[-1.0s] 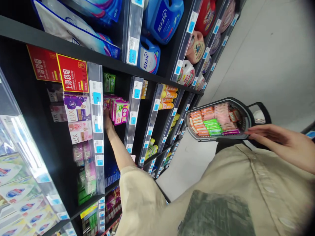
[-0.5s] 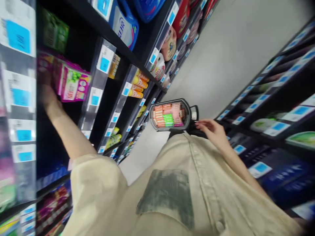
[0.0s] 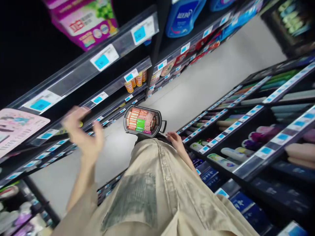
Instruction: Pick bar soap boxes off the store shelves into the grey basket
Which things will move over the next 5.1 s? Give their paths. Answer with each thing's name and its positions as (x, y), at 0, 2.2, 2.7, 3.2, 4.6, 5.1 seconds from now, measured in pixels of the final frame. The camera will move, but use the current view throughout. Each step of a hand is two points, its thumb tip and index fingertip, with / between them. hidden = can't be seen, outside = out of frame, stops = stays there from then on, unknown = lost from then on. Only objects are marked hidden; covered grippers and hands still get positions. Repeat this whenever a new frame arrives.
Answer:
left hand: (96, 122)/(81, 110) (131, 131)/(129, 134) (130, 130)/(130, 131) (131, 130)/(130, 131) unknown
right hand: (167, 135)/(167, 134) (142, 110)/(143, 107) (146, 110)/(147, 106) unknown

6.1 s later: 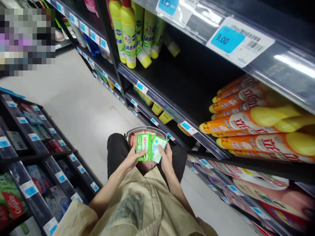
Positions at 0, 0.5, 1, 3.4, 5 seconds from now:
stack of green soap packs: (150, 148) (153, 148) (146, 158) hidden hidden
left hand: (146, 150)/(145, 142) (138, 148)/(136, 143) (140, 152)/(147, 148) unknown
right hand: (158, 145)/(160, 140) (161, 152)/(170, 146) (148, 165)/(141, 168) unknown

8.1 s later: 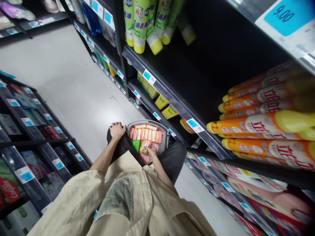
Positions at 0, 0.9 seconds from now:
left hand: (124, 126)/(123, 125) (145, 151)/(143, 145)
right hand: (143, 144)/(146, 145) (152, 149)/(150, 147)

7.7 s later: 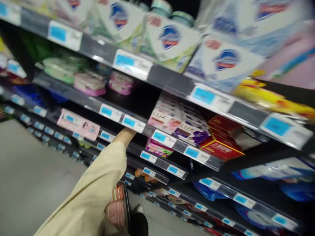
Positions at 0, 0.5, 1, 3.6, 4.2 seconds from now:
pair of green soap packs: hidden (93, 221) (93, 221) (115, 201) (112, 205)

